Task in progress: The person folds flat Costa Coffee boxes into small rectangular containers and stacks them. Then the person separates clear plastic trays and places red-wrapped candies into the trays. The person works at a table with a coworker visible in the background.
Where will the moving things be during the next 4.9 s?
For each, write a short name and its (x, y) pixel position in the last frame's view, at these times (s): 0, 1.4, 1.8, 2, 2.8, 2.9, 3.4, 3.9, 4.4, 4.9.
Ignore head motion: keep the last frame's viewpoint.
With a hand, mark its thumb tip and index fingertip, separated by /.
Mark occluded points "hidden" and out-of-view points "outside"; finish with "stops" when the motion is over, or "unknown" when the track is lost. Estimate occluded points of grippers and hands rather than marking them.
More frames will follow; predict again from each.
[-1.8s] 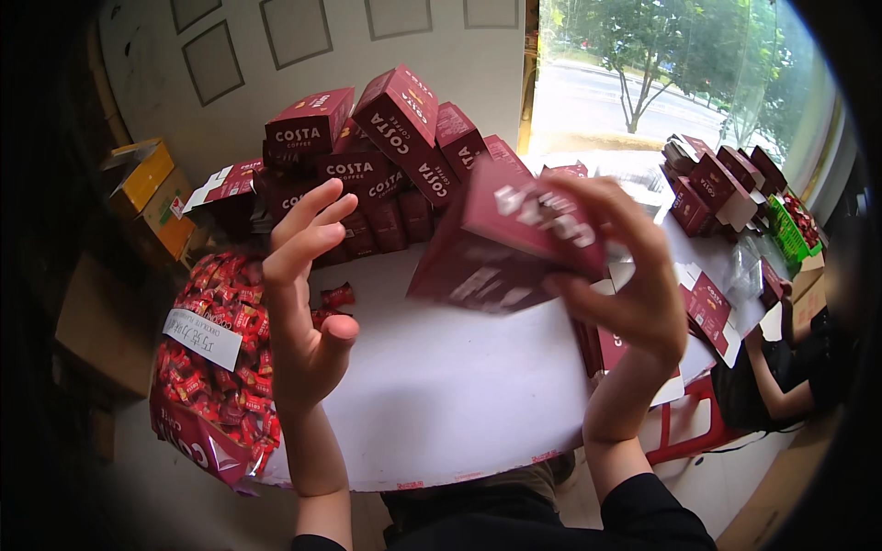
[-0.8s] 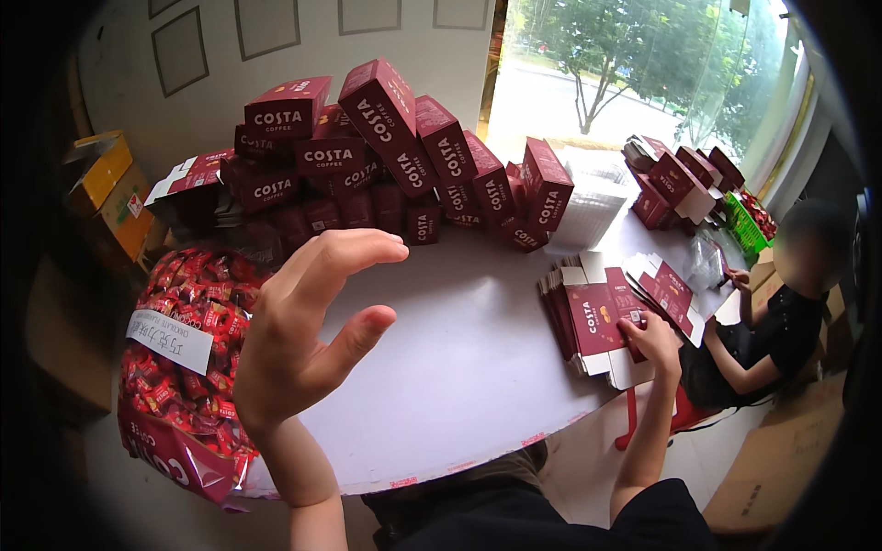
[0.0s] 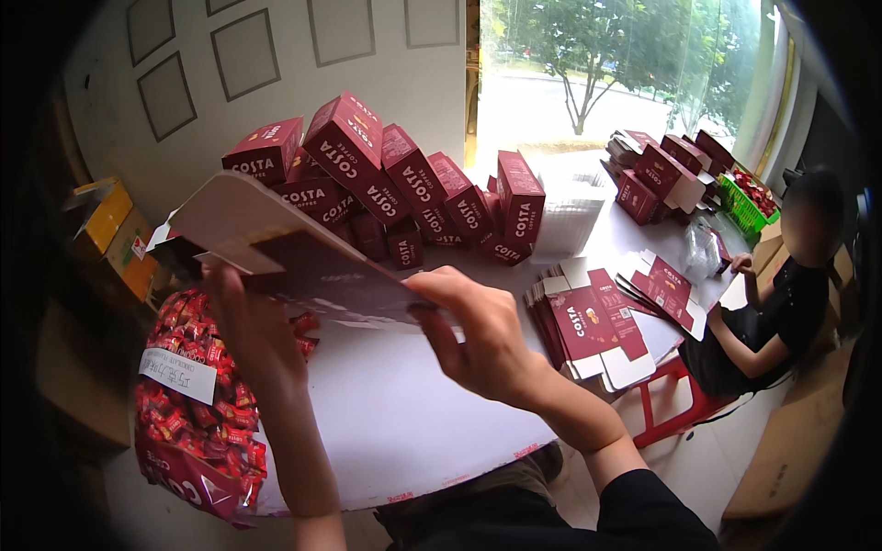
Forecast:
maroon Costa Coffee box: (310, 262) (367, 285) (371, 311) (376, 311) (383, 312) (389, 309) (522, 112) (435, 166) stops
maroon Costa Coffee box: (597, 324) (597, 324) (597, 324) (597, 324) (597, 324) (597, 324) (597, 324) (597, 324) (594, 319) (368, 258)
left hand: (230, 271)/(224, 237) (383, 360)/(308, 259) (386, 356)/(325, 217) (362, 342)/(344, 242) (369, 317)/(361, 291) (370, 308)/(365, 291) (312, 318)/(317, 280) (336, 325)/(334, 288) (328, 315)/(328, 282) (302, 294)/(298, 240)
right hand: (427, 301)/(420, 274) (438, 245)/(451, 173) (413, 242)/(428, 225) (416, 261)/(434, 256) (402, 279)/(433, 282) (393, 292)/(425, 281) (552, 149)/(591, 149) (500, 196)/(529, 180) (613, 339)/(642, 320) (539, 286)/(552, 237)

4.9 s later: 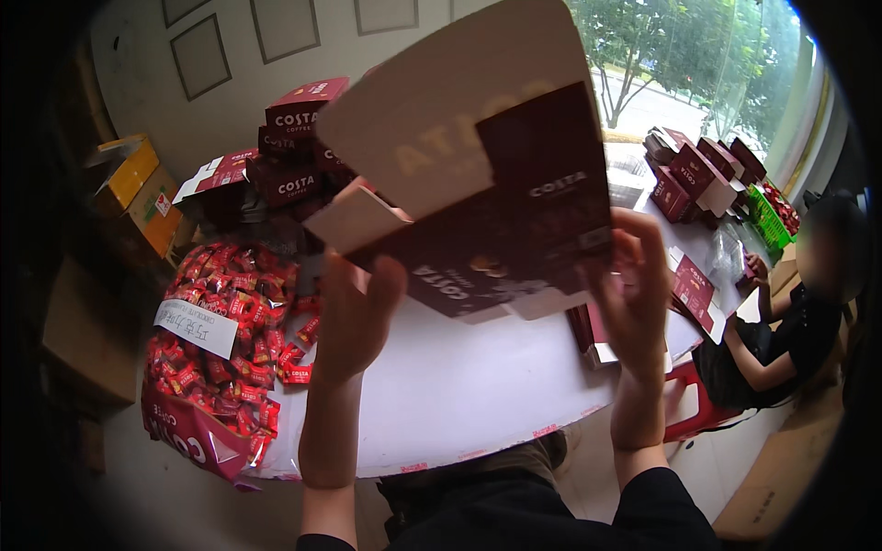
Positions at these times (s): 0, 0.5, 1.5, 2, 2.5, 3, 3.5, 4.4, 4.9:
maroon Costa Coffee box: (475, 186) (367, 179) (456, 214) (462, 236) (454, 238) (546, 93) (437, 84) (446, 73) (446, 73)
maroon Costa Coffee box: hidden (616, 303) (616, 303) (616, 303) (616, 303) (616, 303) (616, 303) (647, 281) (430, 188)
left hand: (364, 236)/(357, 187) (321, 254)/(253, 191) (429, 287)/(382, 213) (427, 271)/(397, 174) (408, 255)/(415, 232) (277, 244)/(280, 178) (295, 228)/(293, 182) (435, 257)/(428, 213) (348, 204)/(298, 180)
right hand: (590, 259)/(610, 212) (399, 299)/(443, 168) (493, 209)/(520, 142) (464, 213)/(483, 188) (463, 230)/(459, 230) (612, 137)/(629, 135) (474, 145)/(483, 125) (685, 308)/(694, 293) (488, 258)/(515, 182)

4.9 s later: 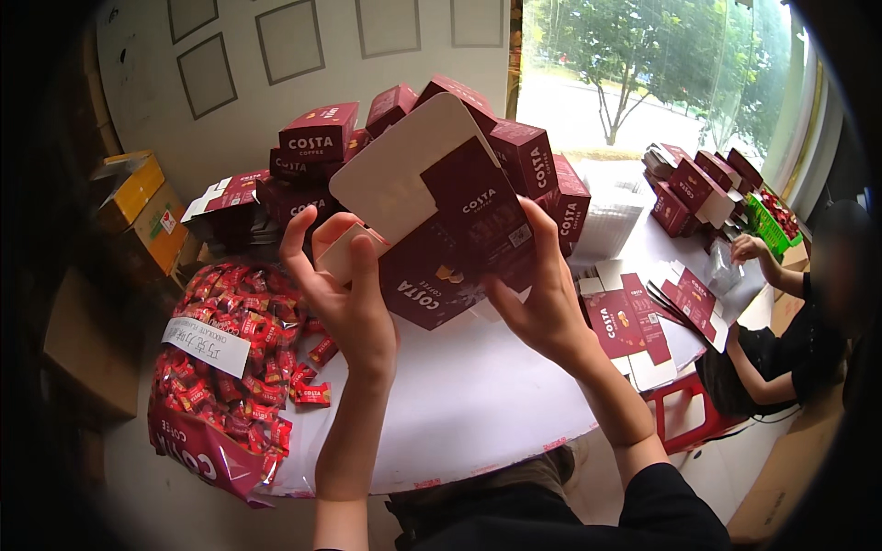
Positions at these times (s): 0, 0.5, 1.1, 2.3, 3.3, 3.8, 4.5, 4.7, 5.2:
maroon Costa Coffee box: (438, 220) (329, 246) (436, 227) (455, 261) (351, 129) (331, 96) (341, 98) stops
maroon Costa Coffee box: (624, 322) (624, 322) (624, 322) (624, 322) (624, 322) (624, 322) (623, 322) (621, 319) (602, 257)
left hand: (354, 233)/(303, 208) (309, 284)/(183, 263) (449, 282)/(392, 222) (431, 309)/(413, 236) (197, 289)/(191, 246) (252, 481)/(183, 437) outside unknown
right hand: (491, 280)/(515, 205) (401, 331)/(393, 241) (454, 259)/(472, 228) (489, 263)/(495, 253) (436, 181)/(457, 79) (352, 117)/(333, 78) (635, 329)/(660, 312) (639, 328)/(658, 317) (637, 293)/(655, 253)

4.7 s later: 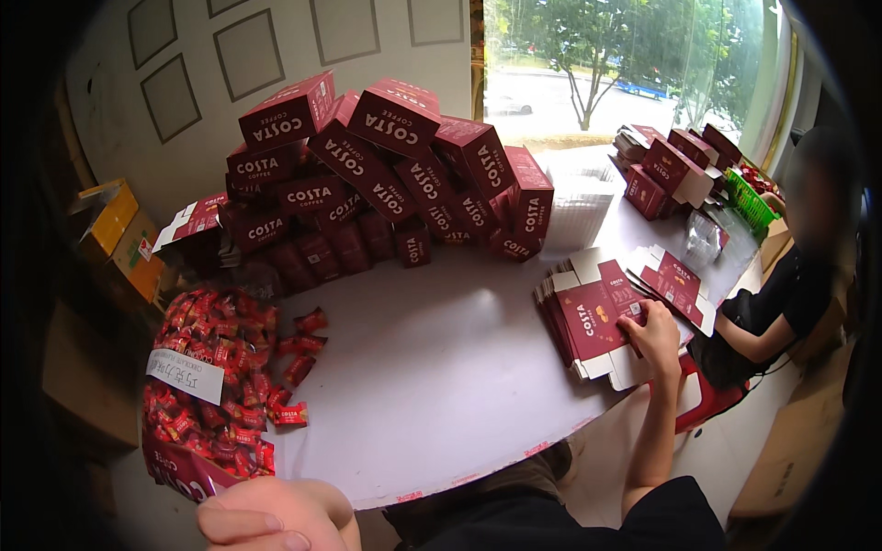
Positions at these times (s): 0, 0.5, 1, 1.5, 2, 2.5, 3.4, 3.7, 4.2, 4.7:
maroon Costa Coffee box: (601, 313) (565, 258) (300, 241) (301, 246) (380, 266) (390, 288) (377, 309) (377, 305) (412, 305) (530, 127)
right hand: (620, 320)/(640, 307) (608, 292)/(625, 247) (375, 302)/(373, 232) (345, 343)/(332, 262) (401, 268)/(419, 247) (414, 276)/(436, 237) (420, 257)/(425, 254) (423, 253)/(422, 268) (480, 301)/(498, 251) (538, 159)/(563, 156)

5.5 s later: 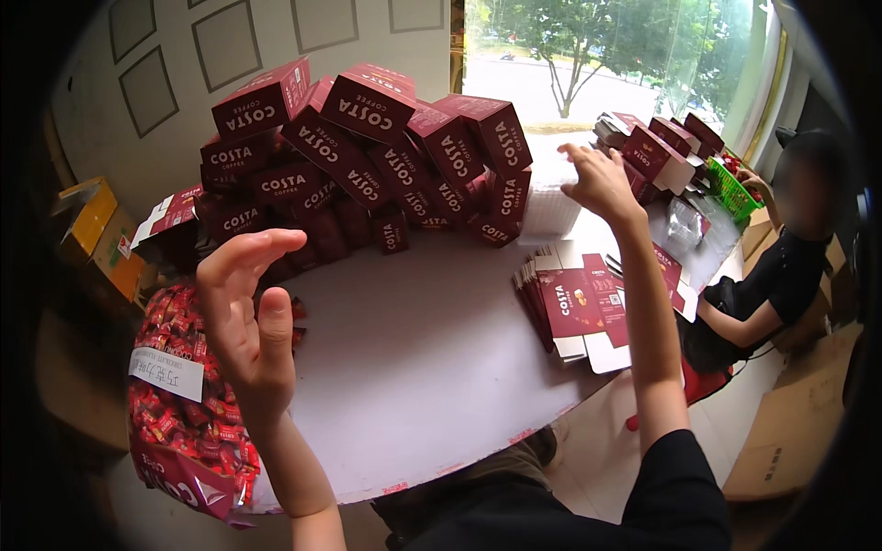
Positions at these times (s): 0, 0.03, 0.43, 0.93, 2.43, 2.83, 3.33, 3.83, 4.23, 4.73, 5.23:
stack of clear plastic trays: (551, 186) (551, 186) (558, 193) (568, 189) (629, 233) (401, 338) (391, 353) (387, 353) (385, 348) (387, 346) (399, 350)
left hand: (282, 292)/(261, 235) (288, 290)/(270, 237) (440, 318)/(442, 290) (561, 242)/(567, 202) (540, 323)/(494, 243) (381, 344)/(361, 306) (359, 355)/(361, 332) (355, 357)/(353, 333) (357, 355)/(339, 328) (354, 351)/(337, 329) (400, 377)/(346, 328)
right hand: (567, 180)/(564, 154) (567, 187)/(563, 161) (563, 183)/(565, 181) (560, 178)/(560, 178) (601, 259)/(600, 249) (418, 352)/(430, 272) (426, 378)/(423, 284) (429, 361)/(423, 281) (437, 337)/(441, 336) (422, 367)/(416, 332) (419, 381)/(410, 358)

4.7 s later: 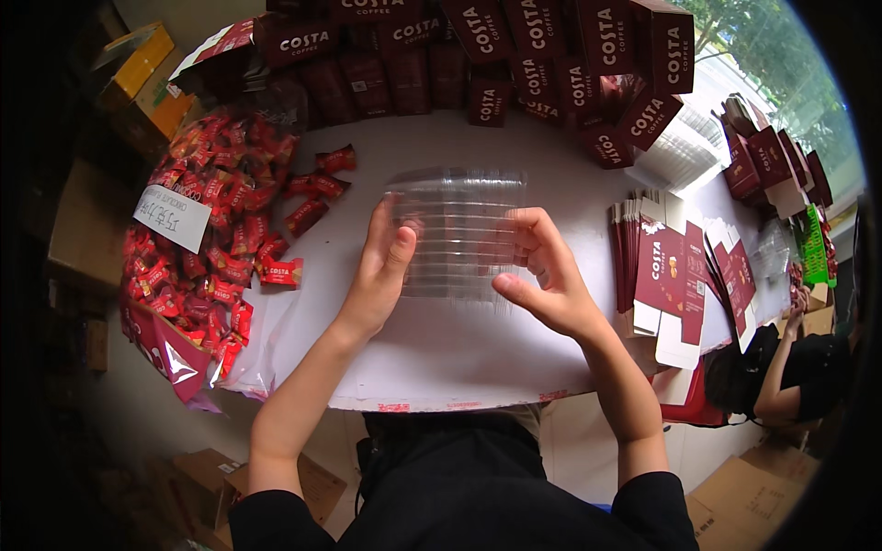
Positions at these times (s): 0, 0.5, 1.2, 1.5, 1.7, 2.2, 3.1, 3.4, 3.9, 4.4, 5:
stack of clear plastic trays: (458, 236) (472, 248) (474, 247) (566, 205) (555, 216) (544, 219) (488, 237) (501, 238) (502, 234) (493, 240) (594, 194)
clear plastic tray: hidden hidden hidden (372, 203) (374, 197) (391, 182) stops
clear plastic tray: hidden hidden hidden hidden hidden hidden hidden hidden (446, 232) (435, 219) (423, 205)
left hand: (408, 228)/(393, 194) (459, 282)/(405, 195) (450, 269)/(403, 190) (330, 183)/(362, 173) (333, 177)/(356, 177) (381, 212)/(379, 176) (458, 259)/(437, 195) (463, 253)/(444, 194) (448, 248)/(424, 188) (456, 264)/(438, 201) (387, 200)/(430, 195)
right hand: (490, 279)/(496, 230) (476, 292)/(475, 259) (488, 274)/(488, 250) (579, 209)/(580, 182) (565, 214)/(567, 185) (553, 215)/(554, 191) (494, 258)/(491, 223) (508, 245)/(507, 220) (515, 243)/(516, 219) (495, 260)/(492, 233) (616, 194)/(616, 171)

